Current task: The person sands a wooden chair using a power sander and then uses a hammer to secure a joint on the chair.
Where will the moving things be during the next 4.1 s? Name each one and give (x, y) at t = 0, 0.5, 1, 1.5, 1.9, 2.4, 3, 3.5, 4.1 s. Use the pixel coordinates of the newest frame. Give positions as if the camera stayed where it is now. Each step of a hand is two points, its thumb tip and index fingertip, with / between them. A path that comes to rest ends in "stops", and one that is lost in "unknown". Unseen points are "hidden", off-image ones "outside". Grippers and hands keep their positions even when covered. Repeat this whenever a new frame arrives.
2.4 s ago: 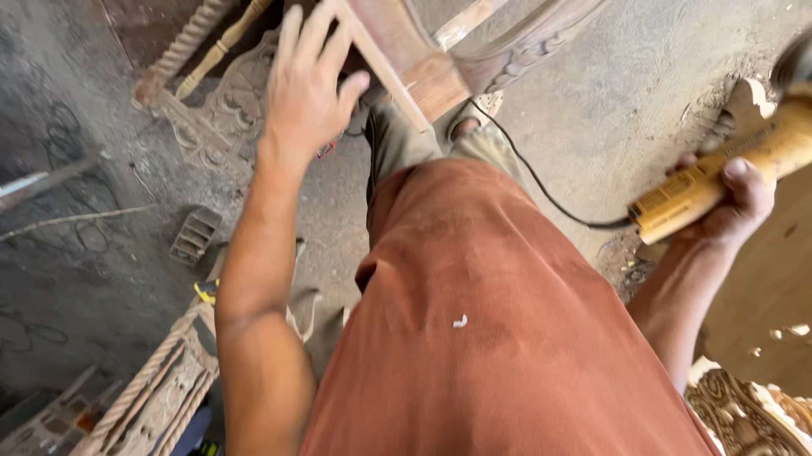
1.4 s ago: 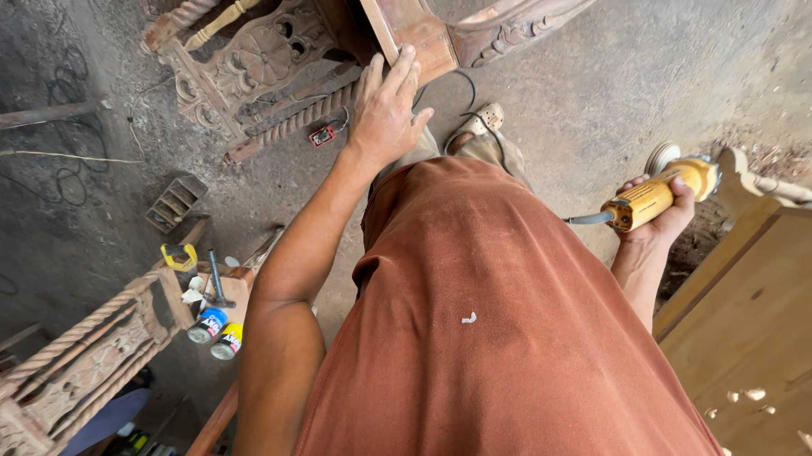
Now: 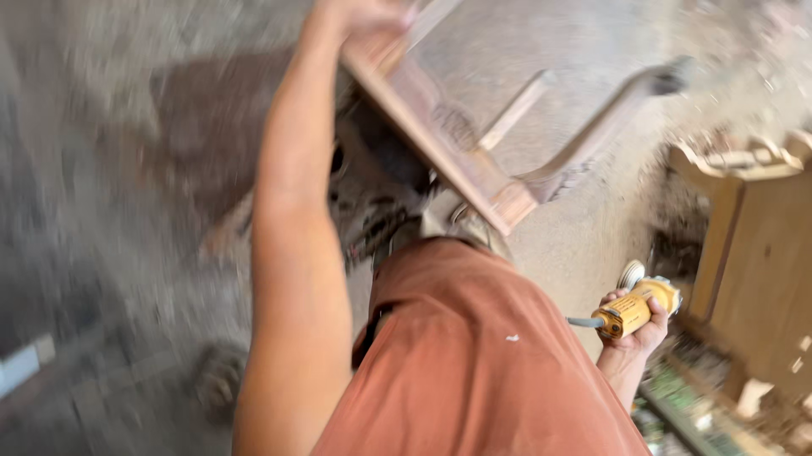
carved wooden chair with twisted back posts: (412, 127) (429, 160) (460, 202) (484, 237) (528, 153) (438, 202) (463, 262) (463, 262) (462, 201)
yellow corded power sander: (637, 307) (577, 347) (582, 318) (588, 269) (583, 272) (563, 320) (558, 332) (546, 297) (568, 324)
left hand: (393, 37)/outside (360, 42)/(358, 46) (314, 57)/(317, 65) (241, 154)/(226, 130) (316, 24)/(254, 11) (409, 89)/(356, 71) (383, 144)/(353, 95) (308, 237)/(264, 210) (310, 219)/(279, 170)
right hand: (656, 296)/(633, 284) (598, 335)/(580, 321) (603, 303)/(586, 293) (599, 254)/(585, 248) (593, 261)/(576, 253) (579, 306)/(564, 298) (573, 320)/(560, 314) (554, 287)/(541, 284) (580, 314)/(570, 302)

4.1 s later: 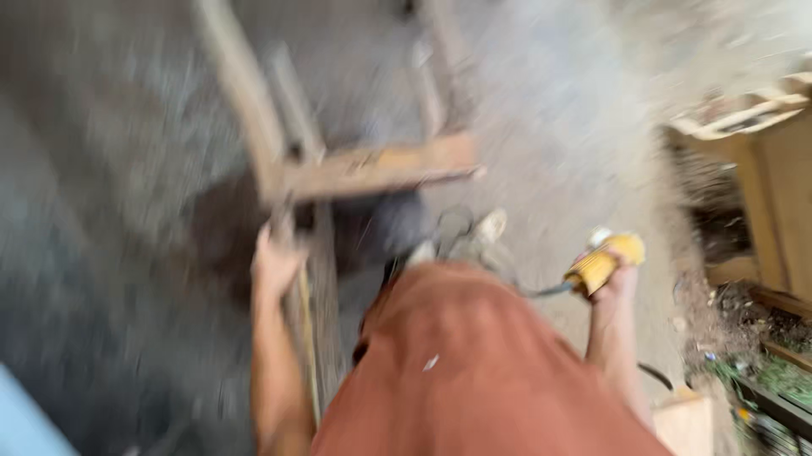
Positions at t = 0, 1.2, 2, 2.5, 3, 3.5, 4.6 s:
carved wooden chair with twisted back posts: (336, 177) (300, 195) (349, 203) (271, 120) (391, 114) (518, 108) (430, 145)
yellow corded power sander: (604, 262) (602, 200) (627, 228) (630, 232) (618, 269) (597, 277) (626, 230)
left hand: (304, 256)/(267, 226) (442, 158)/(419, 113) (307, 185)/(300, 115) (241, 121)/(221, 94) unknown
right hand: (609, 247)/(597, 240) (603, 185)/(587, 186) (627, 207)/(612, 210) (632, 211)/(618, 209) (626, 247)/(609, 244) (602, 263)/(588, 264) (636, 213)/(616, 207)

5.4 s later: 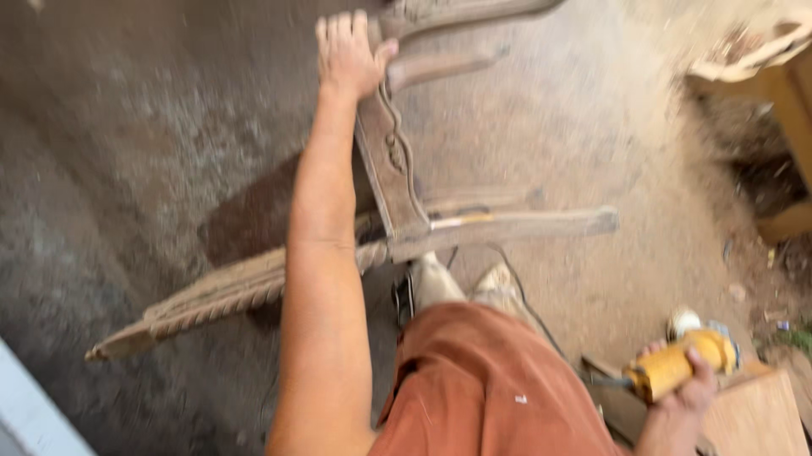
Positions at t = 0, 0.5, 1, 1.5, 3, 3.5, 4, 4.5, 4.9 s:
carved wooden chair with twisted back posts: (393, 190) (393, 175) (416, 196) (428, 219) (412, 232) (418, 238) stops
yellow corded power sander: (681, 362) (662, 356) (699, 328) (810, 296) (513, 238) (488, 248) (480, 255) (473, 257) (471, 256)
left hand: (400, 32)/outside (389, 104)/(365, 50) (338, 261)/(334, 240) (356, 289)/(356, 279) (406, 289)/(375, 262) (366, 277)/(356, 287) stops
right hand: (695, 349)/(679, 329) (679, 336)/(659, 323) (713, 312)/(690, 294) outside/(786, 291) (519, 281)/(512, 254) (495, 292)/(491, 262) (494, 299)/(485, 271) (488, 298)/(477, 270) (485, 299)/(476, 271)

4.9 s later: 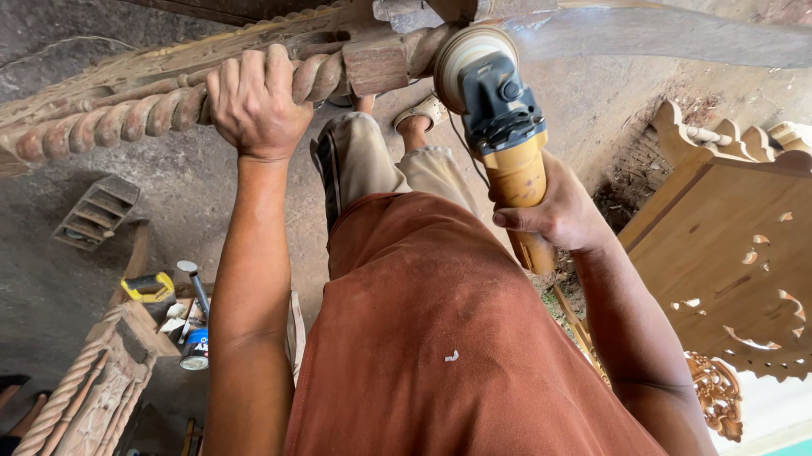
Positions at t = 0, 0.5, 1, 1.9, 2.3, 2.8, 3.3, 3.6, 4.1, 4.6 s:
carved wooden chair with twisted back posts: (419, 44) (430, 46) (418, 44) (436, 55) (433, 56) (426, 48) (417, 44) (425, 47) (424, 43) (430, 38)
yellow corded power sander: (510, 146) (581, 146) (516, 147) (544, 152) (533, 155) (566, 139) (506, 151) (516, 163) (511, 161) (584, 141)
left hand: (311, 57)/(279, 64) (307, 56)/(278, 56) (311, 55)/(281, 54) (290, 63)/(284, 63) (317, 63)/(284, 69) (301, 62)/(270, 68) (306, 54)/(271, 62) (307, 52)/(271, 60) (303, 56)/(270, 55) (304, 65)/(271, 80)
right hand: (497, 220)/(496, 167) (542, 211)/(548, 169) (499, 221)/(499, 165) (521, 218)/(530, 168) (510, 222)/(516, 170) (527, 206)/(538, 157) (493, 224)/(495, 165) (502, 232)/(502, 175) (504, 233)/(501, 177) (552, 208)/(559, 159)

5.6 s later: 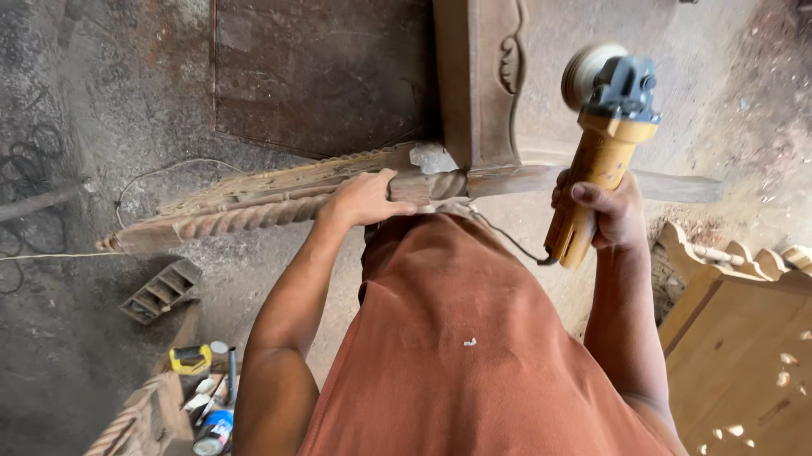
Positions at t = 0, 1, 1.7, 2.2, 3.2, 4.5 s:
carved wooden chair with twisted back posts: (463, 139) (434, 81) stops
yellow corded power sander: (606, 149) (520, 7) (520, 4) (516, 5) (514, 3) (502, 10)
left hand: (410, 214)/(386, 171) (506, 35)/(518, 58) (505, 20)/(524, 48) (502, 16)/(522, 50) (499, 19)/(518, 49) (486, 21)/(510, 51)
right hand: (577, 189)/(575, 164) (489, 62)/(493, 27) (489, 53)/(502, 18) (485, 52)/(498, 20) (483, 54)/(493, 21) (472, 56)/(485, 21)

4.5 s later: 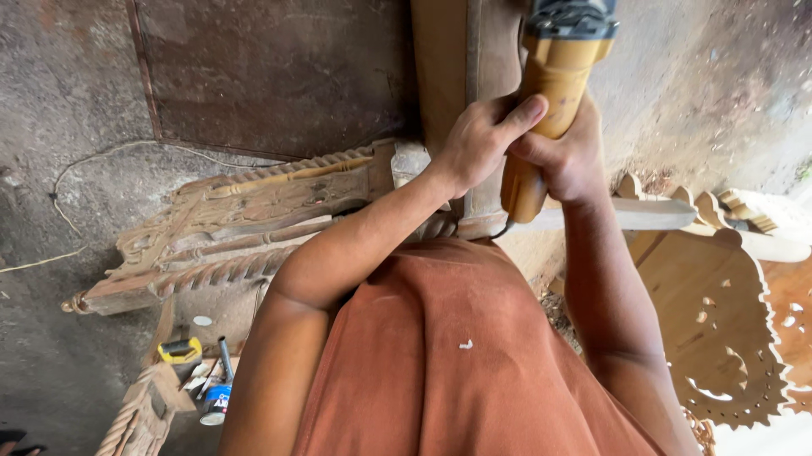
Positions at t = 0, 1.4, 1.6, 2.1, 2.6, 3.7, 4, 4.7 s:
yellow corded power sander: (556, 79) (544, 80) (550, 92) (557, 86) (581, 92) (563, 82) (616, 65) (714, 120)
left hand: (538, 101)/(549, 111) (525, 111)/(541, 110) (534, 122)/(543, 117) (539, 108)/(553, 105) (561, 114)/(580, 111) (541, 104)/(556, 109) (588, 82)/(599, 83) (612, 206)/(581, 205)
right hand: (512, 132)/(530, 81) (509, 144)/(519, 91) (513, 153)/(522, 101) (515, 142)/(532, 93) (535, 146)/(549, 96) (518, 138)/(537, 85) (566, 122)/(590, 80) (658, 172)/(661, 128)

